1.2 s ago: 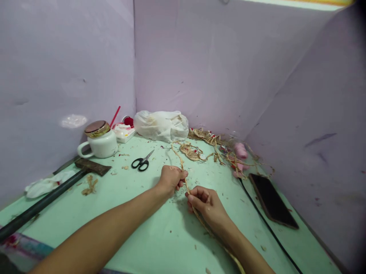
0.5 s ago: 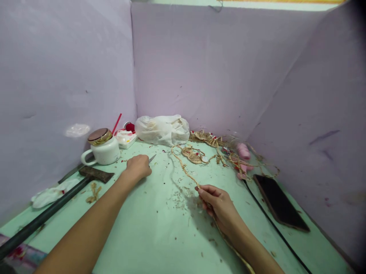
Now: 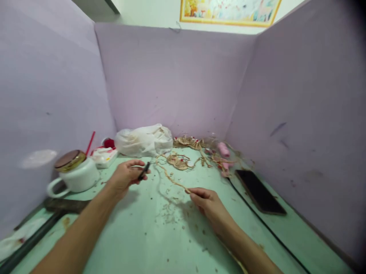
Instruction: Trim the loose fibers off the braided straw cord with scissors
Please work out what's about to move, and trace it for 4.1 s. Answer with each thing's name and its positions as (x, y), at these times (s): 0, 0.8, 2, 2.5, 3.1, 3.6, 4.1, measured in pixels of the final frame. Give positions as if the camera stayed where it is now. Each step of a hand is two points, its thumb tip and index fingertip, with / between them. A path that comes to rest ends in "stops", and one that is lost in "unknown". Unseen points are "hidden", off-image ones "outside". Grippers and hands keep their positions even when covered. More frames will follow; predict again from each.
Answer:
black-handled scissors: (140, 183) (168, 197) (153, 181) (160, 181) (162, 181) (172, 194) (171, 197)
braided straw cord: (190, 193) (189, 195) (186, 196) (178, 207) (179, 205) (189, 196) (189, 197)
right hand: (183, 193)/(180, 191) (186, 195)/(181, 192) (183, 197)/(182, 196) (176, 202)/(173, 210) (173, 199)/(174, 202) (183, 193)/(181, 191) (184, 198)/(177, 196)

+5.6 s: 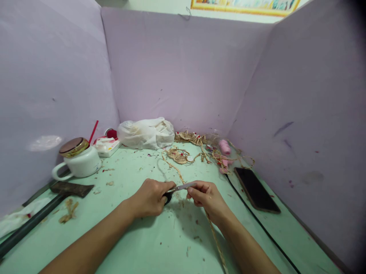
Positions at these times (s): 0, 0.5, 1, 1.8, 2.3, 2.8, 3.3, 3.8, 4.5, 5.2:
black-handled scissors: (174, 190) (164, 174) (160, 172) (158, 169) (166, 182) (167, 183) (166, 183) (166, 180) (168, 182) (170, 181)
braided straw cord: (190, 191) (181, 194) (178, 195) (179, 195) (191, 183) (193, 184) (193, 184) (193, 182) (195, 184) (196, 183)
left hand: (162, 197)/(171, 195) (176, 177)/(170, 170) (173, 179)/(165, 167) (172, 176)/(168, 166) (157, 191)/(170, 177) (156, 189)/(170, 178) (155, 187)/(170, 178) (156, 188)/(170, 178) (155, 187)/(169, 177) (158, 188)/(172, 179)
right hand: (186, 190)/(183, 190) (178, 195)/(179, 196) (176, 196)/(178, 200) (178, 196)/(176, 195) (191, 187)/(186, 182) (194, 188)/(189, 182) (195, 187)/(188, 183) (195, 187)/(190, 182) stops

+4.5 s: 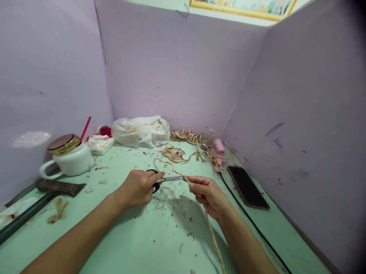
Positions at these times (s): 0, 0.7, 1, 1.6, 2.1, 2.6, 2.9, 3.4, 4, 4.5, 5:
black-handled scissors: (162, 180) (164, 179) (166, 182) (165, 181) (141, 171) (119, 181) (119, 181) (119, 181) (119, 181) (119, 181) (132, 170)
braided straw cord: (190, 183) (191, 181) (190, 182) (190, 182) (183, 188) (179, 193) (171, 197) (168, 200) (172, 196) (177, 189) (182, 190)
left hand: (149, 186)/(164, 175) (153, 187)/(167, 177) (153, 188)/(165, 175) (153, 188)/(167, 178) (143, 181)/(143, 179) (167, 175)/(166, 186) (175, 182)/(168, 190) (167, 177)/(167, 180) (171, 177)/(168, 182) (154, 173)/(153, 177) (128, 178)/(132, 173)
right hand: (188, 186)/(184, 180) (189, 184)/(185, 178) (188, 184)/(186, 179) (188, 183)/(186, 179) (180, 188)/(178, 188) (176, 191)/(174, 193) (166, 198)/(167, 200) (164, 202)/(166, 204) (172, 191)/(168, 191) (175, 191)/(176, 187) (179, 192)/(179, 183)

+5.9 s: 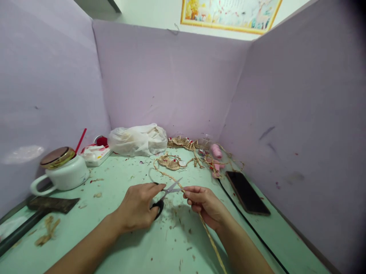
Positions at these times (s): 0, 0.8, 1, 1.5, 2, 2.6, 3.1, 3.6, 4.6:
black-handled scissors: (162, 198) (163, 200) (162, 199) (149, 188) (150, 186) (161, 198) (163, 198) (162, 200) (147, 180)
braided straw cord: (185, 193) (181, 198) (182, 198) (177, 207) (171, 211) (182, 193) stops
left hand: (155, 204)/(166, 186) (152, 205)/(167, 189) (151, 205)/(168, 193) (162, 186)/(158, 181) (168, 188)/(161, 178) (156, 206)/(169, 188) (156, 207)/(170, 188) (155, 204)/(168, 198) (146, 190)/(152, 181)
right hand: (184, 197)/(184, 191) (181, 203)/(178, 197) (182, 202)/(180, 197) (177, 213)/(176, 204) (169, 207)/(168, 206) (181, 196)/(180, 192) (179, 197)/(176, 193) stops

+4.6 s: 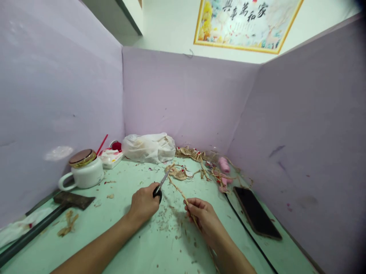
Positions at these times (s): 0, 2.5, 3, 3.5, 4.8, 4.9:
braided straw cord: (188, 203) hidden hidden (185, 199) (176, 210) (177, 212)

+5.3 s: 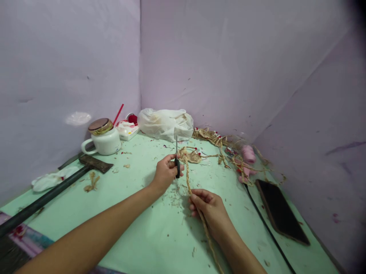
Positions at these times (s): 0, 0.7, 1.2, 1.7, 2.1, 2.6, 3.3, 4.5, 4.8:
black-handled scissors: (177, 160) (186, 181) (186, 181) (185, 175) (185, 178) (184, 177) (177, 167) (178, 167) (186, 179)
braided straw cord: (191, 195) (214, 188) (213, 189) (214, 187) (210, 184) (210, 184) (194, 192) (201, 190) (204, 189)
left hand: (187, 166)/(181, 157) (175, 187)/(187, 178) (176, 186)/(187, 177) (175, 184)/(189, 175) (176, 186)/(186, 172) (173, 183)/(186, 173) (184, 169)/(181, 166) (183, 177)/(182, 167) (178, 188)/(190, 174)
right hand: (189, 194)/(190, 193) (214, 183)/(212, 181) (211, 183)/(209, 179) (211, 183)/(208, 176) (210, 180)/(204, 175) (210, 181)/(204, 175) (195, 195)/(190, 191) (197, 185)/(194, 182) (201, 186)/(199, 182)

